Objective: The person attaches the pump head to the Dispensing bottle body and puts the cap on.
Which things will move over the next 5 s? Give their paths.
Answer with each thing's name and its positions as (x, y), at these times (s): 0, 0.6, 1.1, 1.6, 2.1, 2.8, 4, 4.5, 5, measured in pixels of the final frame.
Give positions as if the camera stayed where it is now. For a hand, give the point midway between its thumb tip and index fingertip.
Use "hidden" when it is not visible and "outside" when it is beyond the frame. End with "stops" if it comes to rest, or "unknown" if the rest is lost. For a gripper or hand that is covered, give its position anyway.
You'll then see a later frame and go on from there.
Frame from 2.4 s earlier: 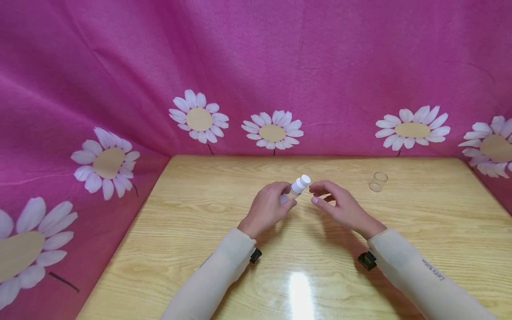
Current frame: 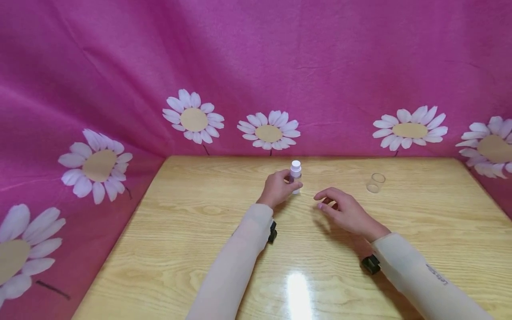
right hand: (317, 201) (315, 200) (319, 195) (325, 193) (338, 188) (371, 171) (370, 181) (369, 183) (367, 178)

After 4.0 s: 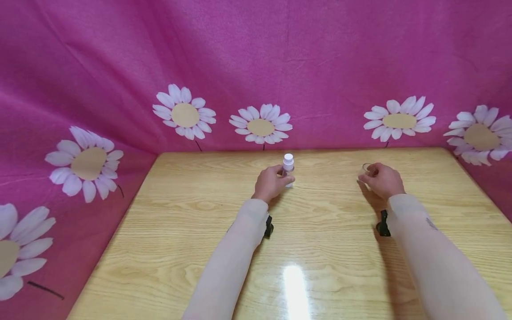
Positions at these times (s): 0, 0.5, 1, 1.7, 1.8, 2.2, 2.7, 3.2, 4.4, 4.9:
clear plastic cap: (366, 171) (365, 171) (362, 167) (336, 161) (333, 160) (330, 158) (328, 158) (320, 153) (299, 149) (294, 158)
right hand: (362, 172) (360, 175) (358, 170) (338, 161) (334, 160) (331, 159) (329, 158) (327, 151) (298, 153) (295, 159)

